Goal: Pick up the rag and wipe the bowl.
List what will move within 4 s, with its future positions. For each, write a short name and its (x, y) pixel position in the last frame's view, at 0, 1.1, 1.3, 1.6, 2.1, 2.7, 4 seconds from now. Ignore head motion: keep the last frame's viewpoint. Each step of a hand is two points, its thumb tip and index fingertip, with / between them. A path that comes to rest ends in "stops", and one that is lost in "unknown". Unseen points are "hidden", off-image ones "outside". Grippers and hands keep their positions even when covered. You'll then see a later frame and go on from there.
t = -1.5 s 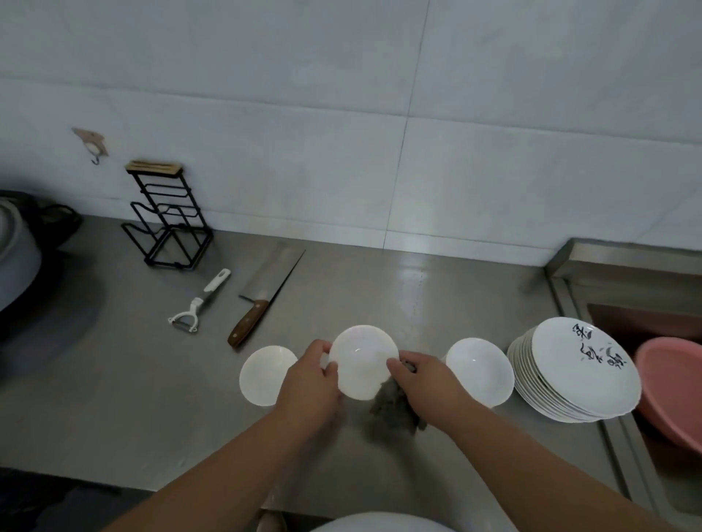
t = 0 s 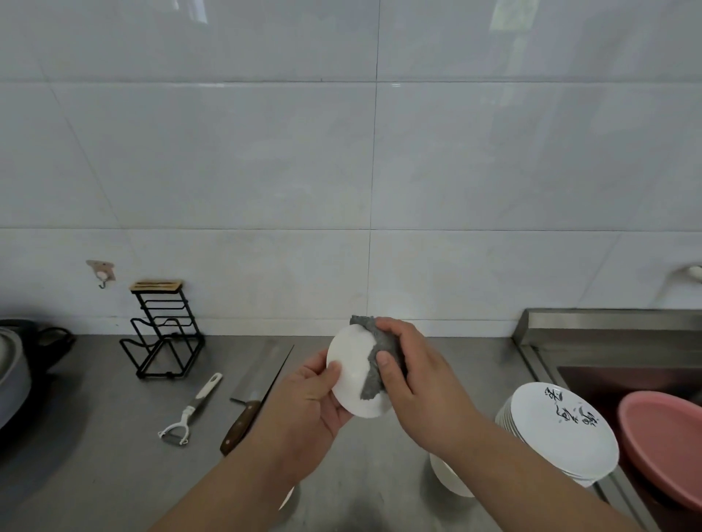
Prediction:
gray rag: (380, 351) (416, 356) (418, 356) (421, 349) (418, 355) (423, 350) (511, 506)
small white bowl: (360, 371) (393, 373) (394, 377) (395, 364) (397, 375) (397, 364) (475, 457)
left hand: (341, 364)/(359, 344) (384, 371)/(395, 348) (389, 372)/(401, 351) (392, 383)/(398, 344) (385, 351)/(403, 342) (387, 355)/(398, 339) (440, 437)/(443, 438)
right hand: (383, 354)/(377, 327) (418, 350)/(405, 320) (422, 351)/(406, 324) (428, 343)/(414, 317) (421, 346)/(405, 324) (428, 343)/(417, 320) (523, 450)/(527, 492)

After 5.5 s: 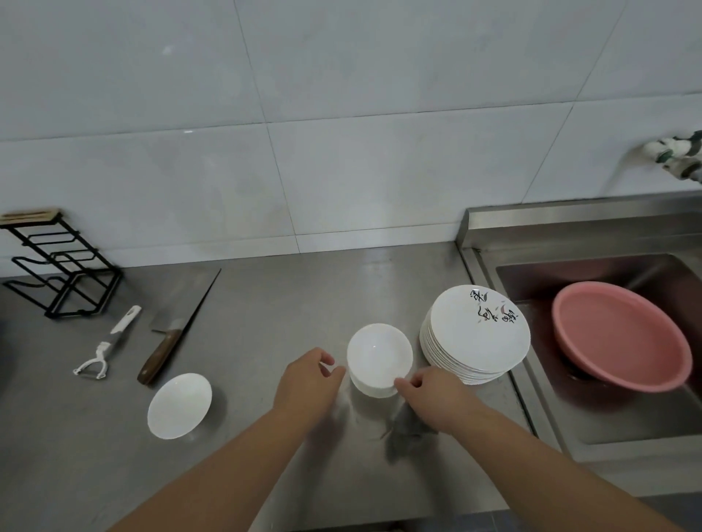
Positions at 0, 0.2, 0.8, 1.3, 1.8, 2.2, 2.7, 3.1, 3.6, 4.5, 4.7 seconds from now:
gray rag: (410, 430) (378, 445) (229, 441) (195, 440) (226, 426) (238, 424) (243, 422) (246, 419) (258, 413) (266, 411) (266, 412)
small white bowl: (180, 405) (180, 405) (154, 407) (153, 424) (189, 438) (199, 438) (212, 434) (217, 429) (229, 424) (240, 419) (242, 421)
left hand: (342, 364)/(331, 362) (301, 393)/(291, 393) (155, 419)/(141, 404) (164, 433)/(172, 410) (200, 439)/(211, 415) (208, 436)/(221, 420) (220, 425)/(212, 429) (239, 442)/(237, 452) (242, 440)/(244, 448) (237, 427)/(235, 424) (244, 426)/(237, 417)
right hand: (396, 377)/(416, 402) (367, 396)/(392, 423) (212, 411)/(231, 399) (205, 402)/(210, 414) (225, 461)/(242, 433) (207, 483)/(226, 443) (222, 485)/(239, 432) (214, 471)/(245, 424) (230, 468)/(252, 424) (238, 466)/(259, 427) (239, 466)/(256, 423)

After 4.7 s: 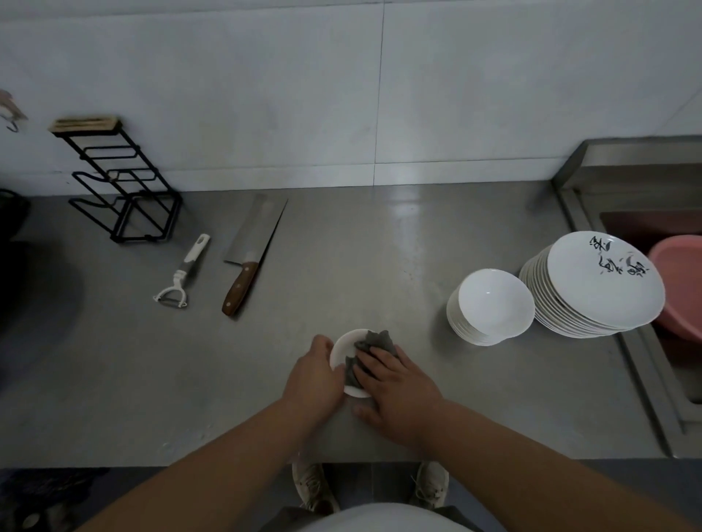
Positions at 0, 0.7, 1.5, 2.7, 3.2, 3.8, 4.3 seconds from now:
gray rag: (367, 352) (372, 354) (389, 335) (477, 186) (469, 213) (471, 207) (496, 200)
small white bowl: (360, 362) (368, 362) (364, 288) (372, 209) (405, 236) (438, 250) (451, 237)
left hand: (342, 363)/(333, 354) (344, 348)/(344, 350) (327, 292)/(327, 299) (374, 230)/(357, 177) (374, 242)/(400, 198) (431, 224)/(444, 197) (435, 226)/(459, 198)
right hand: (351, 403)/(353, 361) (362, 401)/(362, 367) (410, 272)/(395, 308) (524, 167)/(491, 157) (455, 233)/(463, 187) (493, 210)/(458, 163) (508, 203)/(475, 150)

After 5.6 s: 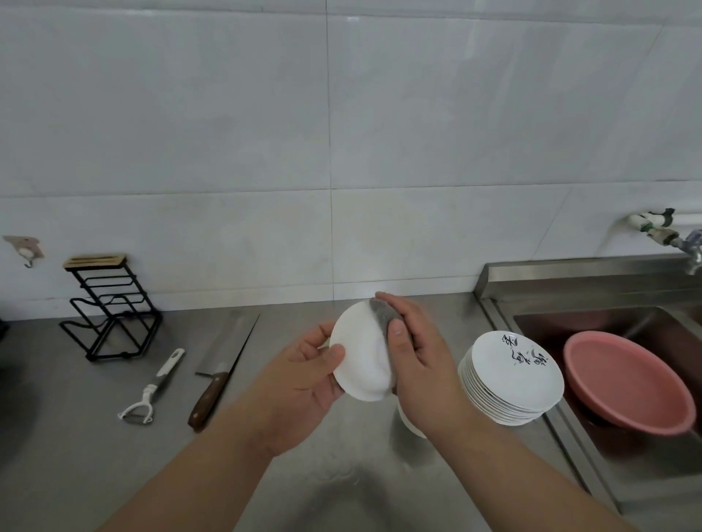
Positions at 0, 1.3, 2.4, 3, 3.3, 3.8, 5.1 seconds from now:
gray rag: (385, 318) (417, 414) (447, 434) (447, 429) (473, 454) (580, 499) (573, 448)
small white bowl: (364, 350) (375, 362) (436, 395) stops
left hand: (345, 344)/(360, 324) (351, 351)/(363, 337) (415, 393)/(408, 382) (426, 396)/(408, 379) (454, 433)/(441, 434) (536, 482)/(518, 451) (529, 391)/(477, 363)
right hand: (394, 321)/(378, 297) (416, 364)/(408, 378) (470, 393)/(473, 408) (469, 391)/(477, 405) (494, 419)/(505, 431) (605, 467)/(621, 483) (569, 384)/(557, 355)

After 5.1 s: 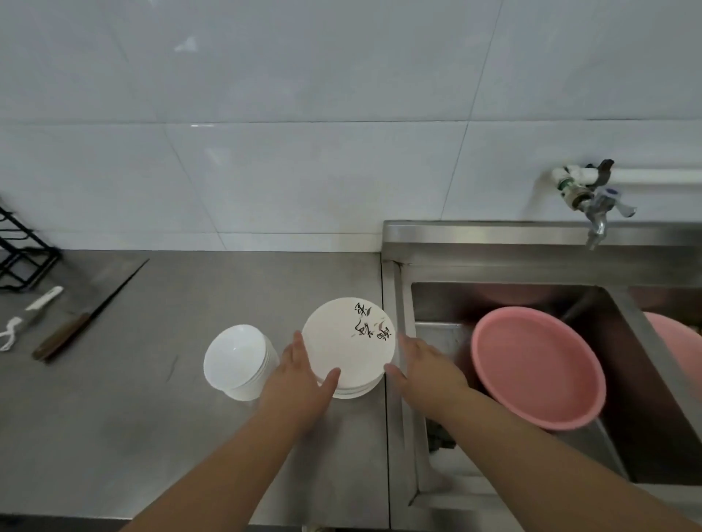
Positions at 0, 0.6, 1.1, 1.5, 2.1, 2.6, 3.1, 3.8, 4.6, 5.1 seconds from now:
stack of white plates with black lettering: (349, 344) (347, 343) (350, 295) (353, 254) stops
left hand: (336, 366)/(294, 330) (323, 367)/(305, 332) (332, 304)/(316, 288) (337, 264)/(329, 246) (344, 286)/(325, 252) (343, 282)/(326, 250) (346, 286)/(324, 256) (348, 288)/(324, 253) (323, 300)/(316, 287) (235, 329)/(231, 311)
right hand: (388, 363)/(399, 330) (387, 367)/(384, 342) (377, 308)/(380, 292) (372, 267)/(375, 246) (353, 294)/(387, 257) (354, 282)/(383, 258) (350, 289)/(383, 259) (348, 294)/(385, 270) (356, 303)/(376, 293) (297, 335)/(301, 332)

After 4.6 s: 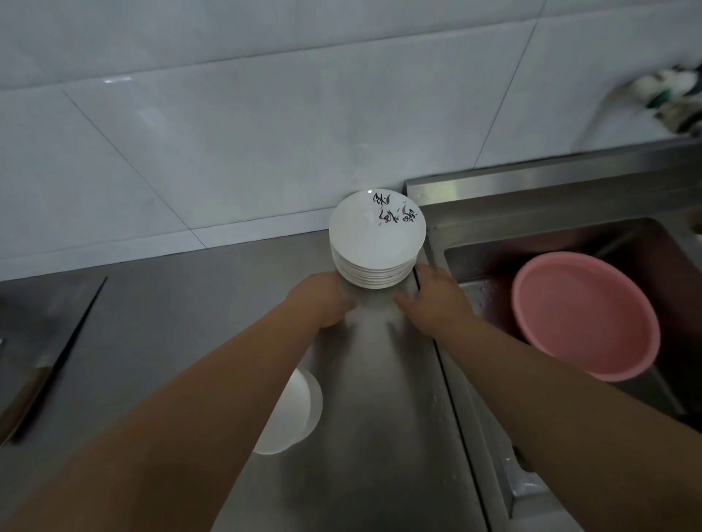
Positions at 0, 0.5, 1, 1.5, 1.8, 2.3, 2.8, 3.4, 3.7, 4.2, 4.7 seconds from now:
stack of small white bowls: (293, 411) (293, 411) (275, 406) (277, 379) (266, 307) (281, 238) (283, 229) (285, 231) (286, 229) (286, 231) (287, 236)
left hand: (355, 299)/(338, 280) (266, 379)/(252, 351) (248, 430)/(230, 398) (251, 403)/(244, 365) (249, 320)/(247, 292) (276, 273)/(258, 222) (281, 245)/(264, 212) (282, 253)/(261, 212) (277, 249)/(256, 210) (275, 247)/(263, 213) (266, 286)/(251, 254)
right hand: (397, 295)/(415, 275) (350, 367)/(351, 358) (307, 403)/(318, 364) (301, 375)/(299, 354) (290, 303)/(281, 288) (272, 270)/(319, 220) (275, 248)/(300, 214) (277, 252)/(307, 214) (282, 253)/(306, 217) (280, 252)/(303, 215) (283, 271)/(319, 235)

